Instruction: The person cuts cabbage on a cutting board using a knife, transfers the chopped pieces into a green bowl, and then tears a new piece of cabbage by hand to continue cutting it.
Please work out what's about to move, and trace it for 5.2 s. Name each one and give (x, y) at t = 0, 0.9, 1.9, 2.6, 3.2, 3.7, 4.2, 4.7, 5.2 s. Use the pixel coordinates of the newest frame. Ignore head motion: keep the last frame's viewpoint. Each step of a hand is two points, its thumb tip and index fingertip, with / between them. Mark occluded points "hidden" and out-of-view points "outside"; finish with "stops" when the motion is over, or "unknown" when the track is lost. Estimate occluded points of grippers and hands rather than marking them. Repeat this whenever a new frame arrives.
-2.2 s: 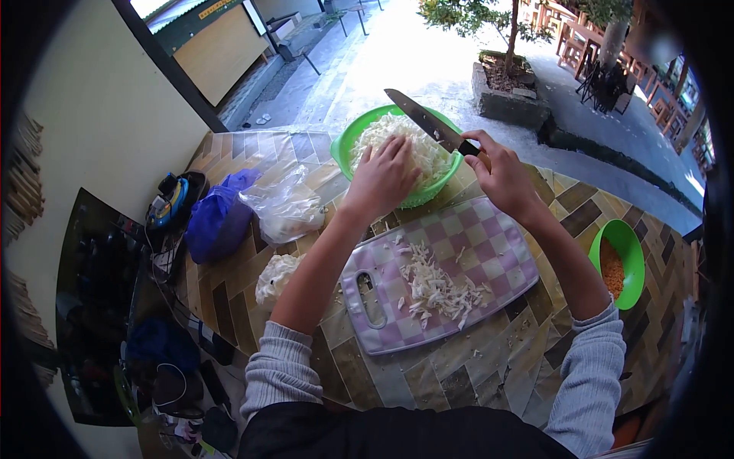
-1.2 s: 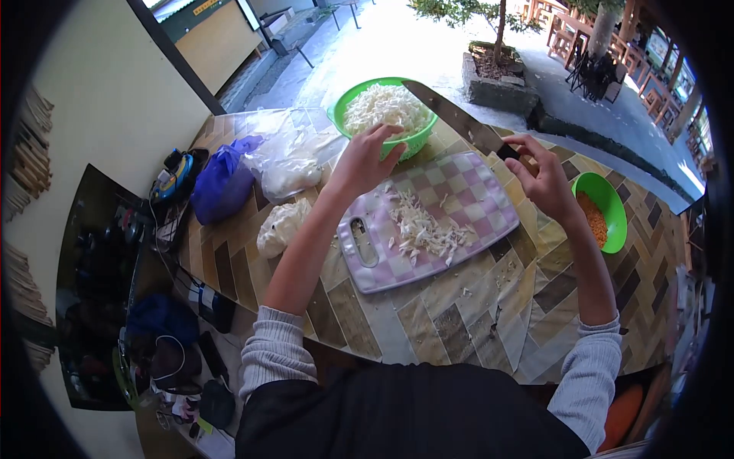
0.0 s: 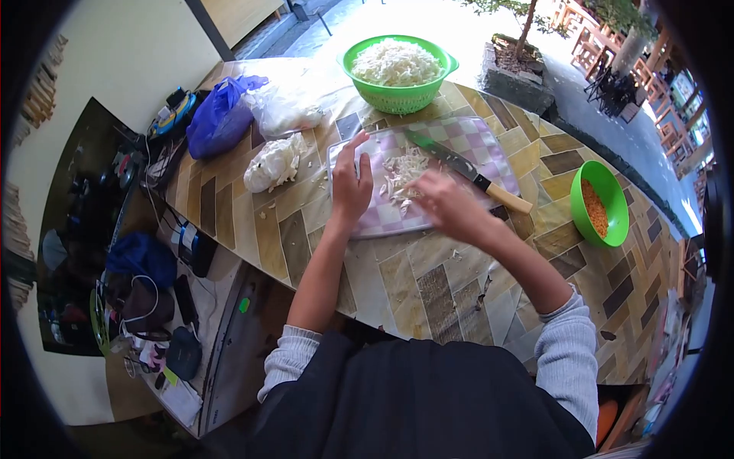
kitchen knife with wooden handle: (468, 171) (463, 167) (463, 198) (464, 195) (439, 186) (428, 41) (433, 48) (434, 62) (434, 63)
pile of chopped cabbage: (406, 176) (426, 175) (427, 170) (430, 158) (402, 149) (397, 40) (408, 57) hidden hidden
left hand: (363, 153)/(365, 135) (420, 208)/(392, 151) (427, 186)/(413, 158) (425, 173)/(421, 148) (395, 166)/(392, 142) (396, 48)/(386, 26) (412, 56)/(406, 42) (374, 51)/(371, 44) (402, 50)/(392, 49)
right hand: (419, 204)/(411, 194) (466, 183)/(463, 161) (471, 211)/(465, 185) (473, 210)/(464, 180) (450, 200)/(440, 172) (444, 63)/(436, 36) (448, 70)/(445, 51) (457, 86)/(448, 66) (458, 86)/(443, 63)

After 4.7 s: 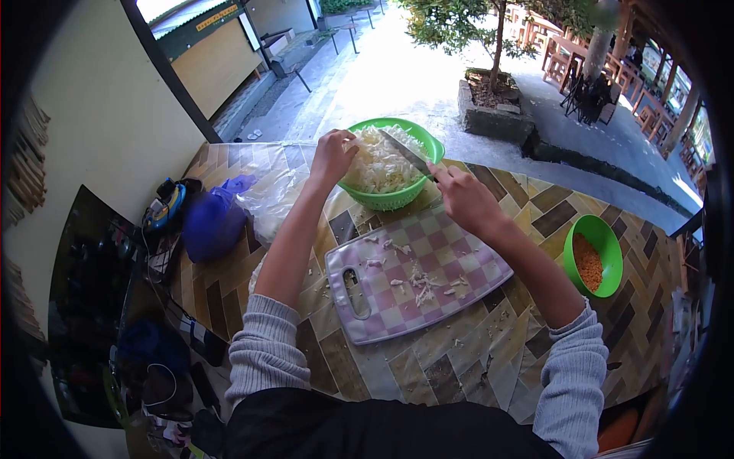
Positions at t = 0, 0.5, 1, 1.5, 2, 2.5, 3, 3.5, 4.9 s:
kitchen knife with wooden handle: (421, 166) (421, 166) (428, 181) (445, 278) (445, 269) (432, 307) (459, 289) (482, 292) (449, 290)
small heap of cabbage scraps: (417, 281) (417, 281) (417, 281) (417, 281) (417, 281) (414, 279) (422, 277) (431, 274) (414, 271)
left hand: (357, 148)/(353, 139) (386, 151)/(375, 144) (380, 179)/(374, 157) (377, 265)/(384, 254) (381, 263)/(378, 248) (358, 261)/(359, 247) (372, 256)/(370, 240) (407, 272)/(403, 249) (422, 282)/(390, 257)
right hand: (446, 187)/(434, 163) (447, 185)/(429, 160) (449, 200)/(438, 171) (472, 295)/(458, 267) (466, 283)/(455, 264) (464, 320)/(449, 303) (485, 302)/(474, 286) (494, 311)/(491, 290) (462, 309)/(458, 286)

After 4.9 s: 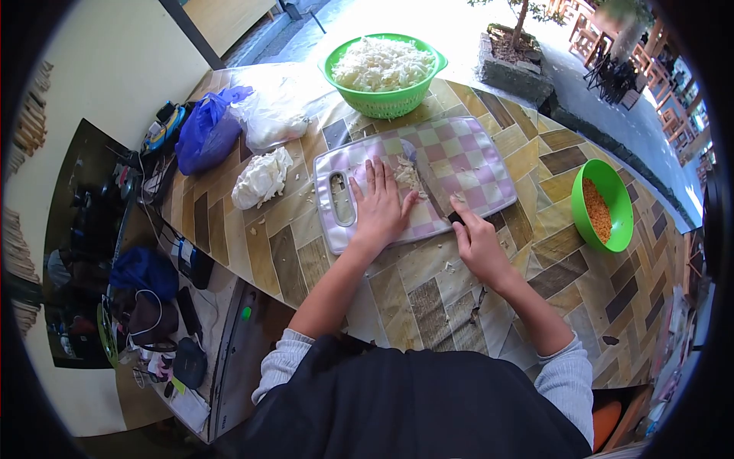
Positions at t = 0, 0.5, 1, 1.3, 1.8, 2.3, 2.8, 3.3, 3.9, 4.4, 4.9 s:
kitchen knife with wooden handle: (443, 202) (430, 218) (425, 203) (419, 159) (420, 78) (426, 76) (431, 70) (423, 82) (424, 73) (433, 59) (447, 174)
small heap of cabbage scraps: (406, 177) (401, 178) (390, 159) (371, 100) hidden hidden hidden hidden hidden hidden hidden
left hand: (414, 192)/(382, 164) (410, 187)/(385, 163) (399, 168)/(374, 145) unknown
right hand: (456, 225)/(453, 199) (441, 243)/(437, 218) (438, 236)/(432, 206) (434, 181)/(426, 151) (429, 84)/(423, 59) (433, 77)/(429, 55) (437, 72)/(433, 50) (440, 89)/(433, 68) (430, 76)/(426, 58) (443, 62)/(440, 43) (460, 200)/(455, 173)

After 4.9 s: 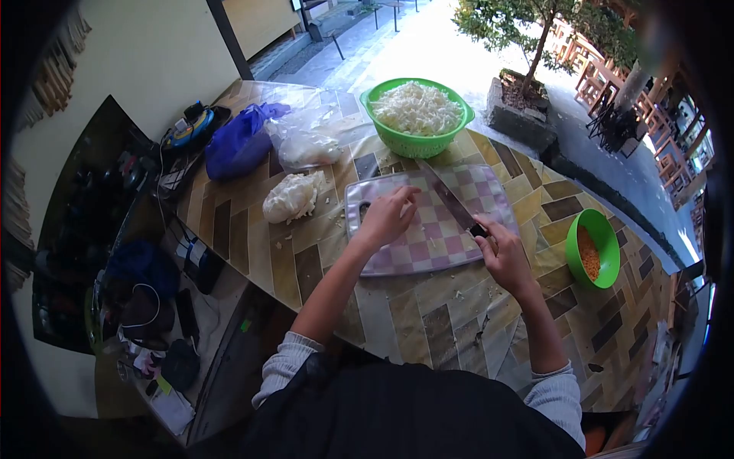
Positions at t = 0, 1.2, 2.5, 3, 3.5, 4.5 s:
kitchen knife with wooden handle: (463, 215) (443, 217) stops
large chunk of white cabbage: (294, 196) (296, 195) (277, 199) (278, 199) (255, 201) (288, 199)
torn clump of cabbage: hidden hidden (300, 187) (299, 182) (310, 204) (362, 213)
left hand: (413, 204)/(416, 191) (304, 196)/(272, 190) (266, 204)/(257, 203) (269, 203)/(259, 203) (241, 212)/(243, 210) (299, 239)/(284, 236)
right hand: (479, 238)/(477, 215) (369, 248)/(361, 221) (297, 191)/(290, 179) (289, 190)/(290, 180) (302, 209)/(292, 202) (354, 226)/(349, 206)

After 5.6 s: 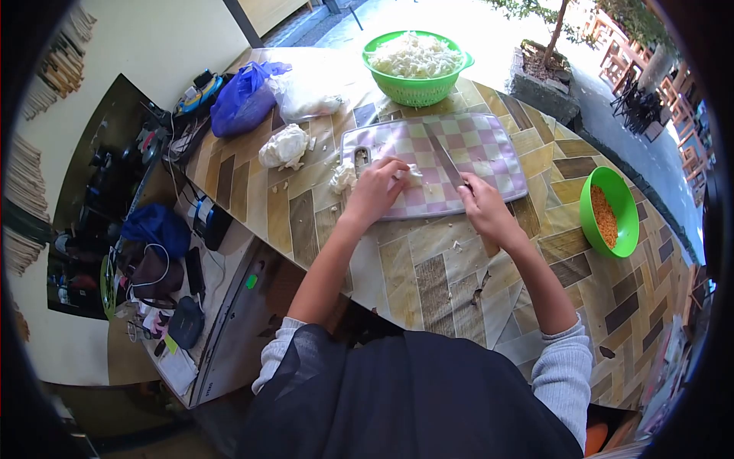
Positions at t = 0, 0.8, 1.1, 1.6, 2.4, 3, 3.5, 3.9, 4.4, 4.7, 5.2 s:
kitchen knife with wooden handle: (455, 178) (426, 178) (419, 169) (421, 172) (417, 169) (421, 169) (414, 171) (415, 170) (420, 173) (415, 171) (414, 173)
right hand: (463, 188)/(461, 173) (443, 217)/(436, 179) (434, 201)/(429, 167) (434, 210)/(432, 173) (426, 204)/(426, 172) (424, 191)/(428, 162) (419, 212)/(422, 174) (417, 203)/(423, 168) (418, 193)/(427, 166) (414, 200)/(423, 171) (415, 194)/(422, 164)

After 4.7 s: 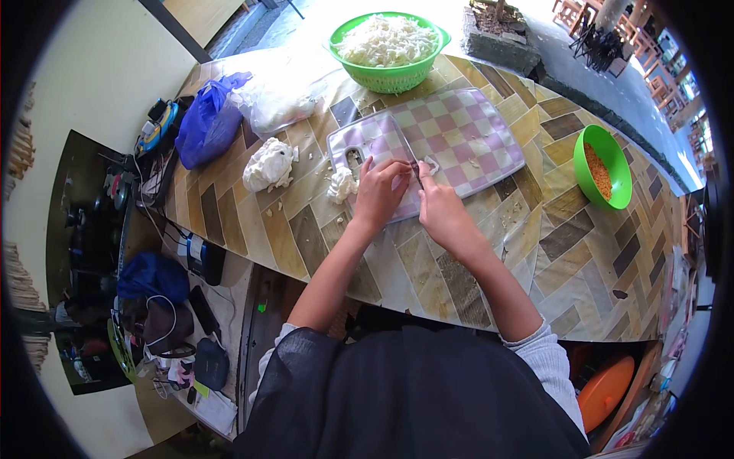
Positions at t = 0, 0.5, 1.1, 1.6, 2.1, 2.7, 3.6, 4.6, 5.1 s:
kitchen knife with wooden handle: (415, 164) (415, 167) (414, 164) (408, 164) (409, 164) (408, 167) (403, 167) (398, 166) (454, 158)
small cabbage piece: (413, 168) (410, 169) (410, 170) (407, 167) (408, 169) (405, 168) (401, 169) (398, 170) (436, 162)
left hand: (408, 177)/(409, 169) (407, 178)/(406, 169) (405, 176)/(404, 169) (406, 176)/(403, 167) (405, 176)/(403, 168) (400, 172)/(401, 171) (398, 187)/(399, 173) (396, 189)/(397, 172) (414, 166)/(417, 147)
right hand: (422, 195)/(424, 162) (422, 189)/(422, 156) (422, 186)/(423, 156) (417, 194)/(417, 158) (419, 196)/(419, 159) (416, 191)/(416, 160) (412, 198)/(412, 164) (408, 199)/(407, 164) (459, 180)/(462, 158)

